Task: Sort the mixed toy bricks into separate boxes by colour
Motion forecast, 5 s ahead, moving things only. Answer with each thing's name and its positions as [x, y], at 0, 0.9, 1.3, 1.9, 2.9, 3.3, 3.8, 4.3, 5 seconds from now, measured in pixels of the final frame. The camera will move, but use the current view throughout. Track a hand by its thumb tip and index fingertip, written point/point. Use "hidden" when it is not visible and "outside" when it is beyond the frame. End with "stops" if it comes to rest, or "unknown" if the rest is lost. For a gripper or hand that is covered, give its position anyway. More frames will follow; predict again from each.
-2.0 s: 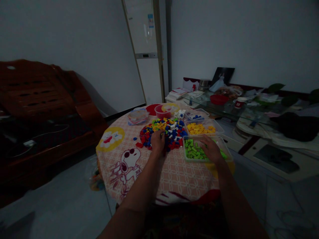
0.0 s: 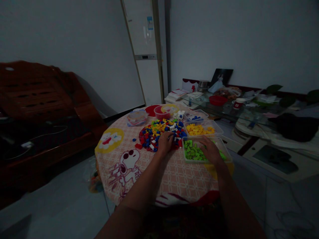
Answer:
left hand: [172, 136]/[175, 134] [160, 137]/[160, 137] [166, 135]/[167, 135] [184, 141]/[185, 138] [165, 136]/[165, 134] [168, 135]/[170, 133] [189, 143]/[192, 140] [165, 136]/[168, 132] [165, 136]/[167, 134]

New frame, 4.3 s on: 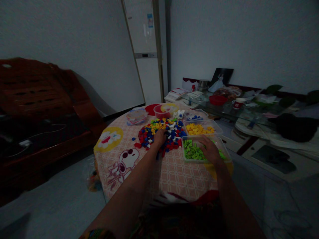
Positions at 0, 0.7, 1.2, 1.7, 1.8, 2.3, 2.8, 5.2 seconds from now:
left hand: [164, 135]/[167, 132] [164, 136]/[167, 133] [164, 136]/[167, 134] [184, 139]/[186, 136] [187, 141]/[190, 137] [150, 137]/[152, 134] [151, 142]/[151, 140] [155, 145]/[157, 147]
right hand: [200, 146]/[196, 142] [200, 146]/[197, 142] [200, 145]/[196, 142] [200, 145]/[196, 142] [200, 145]/[196, 142] [200, 145]/[197, 142] [200, 146]/[197, 143] [180, 117]/[178, 117]

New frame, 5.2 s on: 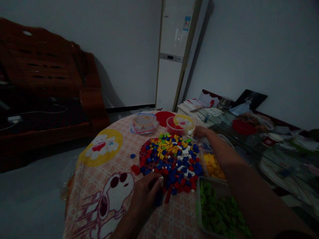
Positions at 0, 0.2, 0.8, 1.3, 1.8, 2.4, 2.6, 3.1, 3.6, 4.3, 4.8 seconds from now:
clear plastic box of green bricks: [223, 209] [223, 209] [223, 209] [223, 209] [223, 209] [232, 213] [233, 213] [239, 216] [246, 218] stops
pile of mixed-colour toy bricks: [169, 161] [169, 161] [169, 161] [169, 161] [169, 161] [169, 161] [169, 161] [169, 161] [169, 161] [172, 158] [173, 154]
left hand: [161, 179]/[163, 181] [161, 179]/[163, 181] [161, 177]/[161, 178] [158, 173]/[159, 174] [159, 174]/[162, 169] [175, 193]/[172, 171] [172, 192]/[173, 173] [169, 189]/[169, 172] [169, 189]/[169, 170] [169, 182]/[168, 162] [166, 152]/[166, 141]
right hand: [196, 139]/[194, 138] [196, 136]/[194, 135] [212, 137]/[209, 134] [209, 154]/[204, 153] [202, 175]/[198, 172] [193, 194]/[189, 182] [195, 197]/[189, 192] [203, 198]/[196, 195] [211, 200]/[204, 196] [181, 180]/[183, 165] [185, 165]/[184, 155]

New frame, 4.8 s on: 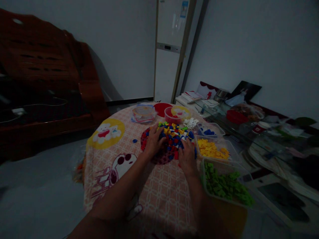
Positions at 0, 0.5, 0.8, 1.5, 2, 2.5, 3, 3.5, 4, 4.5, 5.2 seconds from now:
left hand: [163, 137]/[163, 128] [150, 158]/[145, 136] [159, 153]/[155, 135] [162, 133]/[162, 126] [148, 126]/[150, 122] [140, 126]/[137, 124] [143, 127]/[141, 125] [144, 128]/[143, 126] stops
right hand: [181, 148]/[179, 140] [180, 167]/[187, 155] [180, 157]/[179, 148] [180, 138]/[178, 133] [191, 129]/[187, 128] [183, 130]/[181, 130] [184, 127]/[184, 126] [191, 125]/[191, 121] [187, 129]/[185, 127] [184, 135]/[181, 133] [183, 132]/[180, 133]

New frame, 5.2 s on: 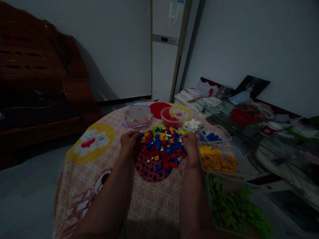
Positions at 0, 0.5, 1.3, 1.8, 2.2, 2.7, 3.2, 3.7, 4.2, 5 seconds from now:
right hand: [183, 138]/[180, 139] [190, 131]/[190, 127] [186, 139]/[183, 135] [185, 139]/[181, 135] [183, 134]/[181, 134] [188, 129]/[188, 126] [172, 135]/[168, 135] [169, 139]/[166, 142] [170, 138]/[170, 144] [189, 129]/[189, 124]

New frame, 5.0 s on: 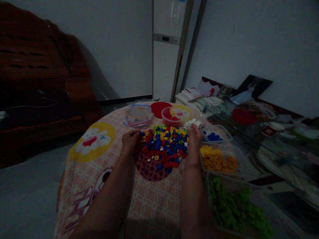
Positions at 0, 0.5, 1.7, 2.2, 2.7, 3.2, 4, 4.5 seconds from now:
right hand: [189, 128]/[189, 124] [177, 135]/[174, 134] [179, 141]/[176, 143] [173, 139]/[172, 141] [179, 133]/[177, 137] [191, 129]/[191, 125] [186, 136]/[180, 135] [187, 139]/[183, 138]

